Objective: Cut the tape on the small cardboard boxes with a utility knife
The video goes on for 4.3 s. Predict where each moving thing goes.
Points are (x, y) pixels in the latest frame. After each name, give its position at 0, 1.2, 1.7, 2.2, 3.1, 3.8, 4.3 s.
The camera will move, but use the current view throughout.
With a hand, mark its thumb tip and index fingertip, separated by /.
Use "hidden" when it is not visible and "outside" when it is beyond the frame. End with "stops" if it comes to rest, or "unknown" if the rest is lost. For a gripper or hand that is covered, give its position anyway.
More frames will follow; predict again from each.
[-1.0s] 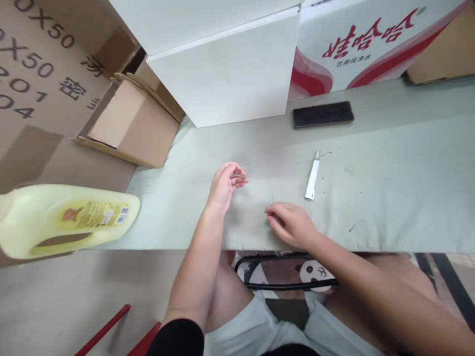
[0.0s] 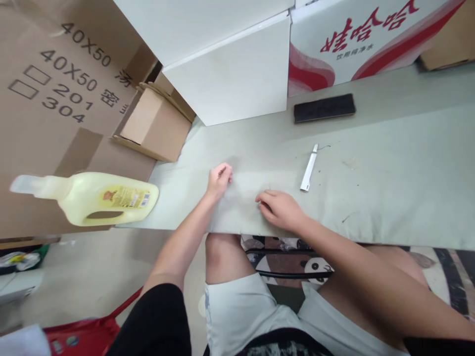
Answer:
small brown cardboard box: (156, 125) (249, 153) (265, 151) (263, 151) (268, 156) stops
left hand: (231, 161)/(231, 168) (226, 172)/(221, 171) (229, 140)/(233, 157) (238, 166)/(238, 169) (235, 158)/(231, 151) (235, 160)/(220, 144) (237, 158)/(243, 154)
right hand: (261, 205)/(255, 203) (302, 145)/(297, 140) (318, 141)/(313, 123) (304, 156)/(295, 138) (307, 157)/(304, 146) (307, 160)/(301, 152) (309, 160)/(302, 157)

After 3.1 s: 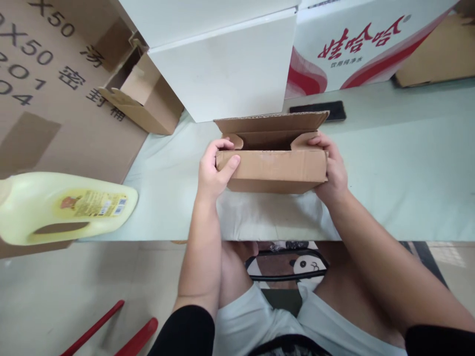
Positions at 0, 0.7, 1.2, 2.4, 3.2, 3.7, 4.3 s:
small brown cardboard box: (272, 156) (274, 157) (279, 156) (257, 136) (270, 144) (266, 145) (259, 130)
left hand: (241, 156)/(233, 149) (240, 159)/(221, 141) (240, 157)/(245, 153) (232, 170)/(219, 137) (265, 170)/(245, 143) (259, 172)/(241, 142) (216, 153)/(219, 137)
right hand: (311, 158)/(307, 147) (317, 160)/(309, 152) (318, 161)/(308, 158) (307, 169)/(310, 137) (287, 179)/(314, 137) (300, 179)/(320, 132) (295, 183)/(289, 146)

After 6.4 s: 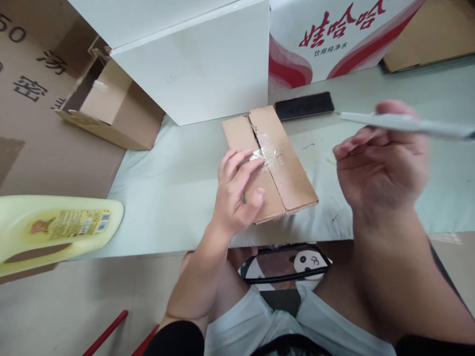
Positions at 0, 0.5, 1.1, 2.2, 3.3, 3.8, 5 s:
white utility knife: (408, 124) (320, 187) (304, 191) (303, 193) (312, 203) (316, 205) (329, 213)
right hand: (358, 150)/(372, 111) (294, 180)/(294, 175) (286, 181)/(283, 183) (287, 185)/(284, 186) (293, 191)/(294, 195) (300, 194)/(298, 201) (306, 201)/(308, 210)

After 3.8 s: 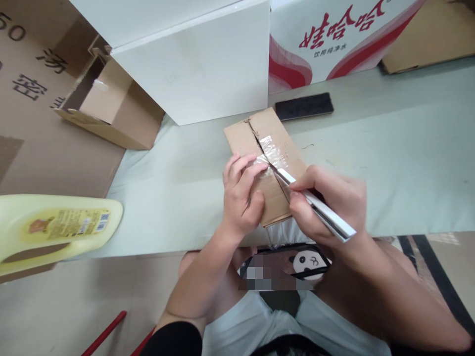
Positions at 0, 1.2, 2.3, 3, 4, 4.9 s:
small brown cardboard box: (267, 164) (267, 164) (269, 166) (233, 158) (231, 145) (256, 141)
white utility knife: (315, 205) (329, 213) (335, 159) (304, 162) (308, 157) hidden
left hand: (264, 189)/(268, 168) (263, 189)/(268, 168) (249, 186)/(261, 164) (199, 178)/(187, 170) (176, 167)/(178, 169) (188, 155)/(209, 159)
right hand: (299, 194)/(298, 200) (306, 200)/(308, 209) (319, 145)/(315, 149) (308, 173)/(296, 158) (295, 173)/(281, 166) (278, 176)/(293, 168)

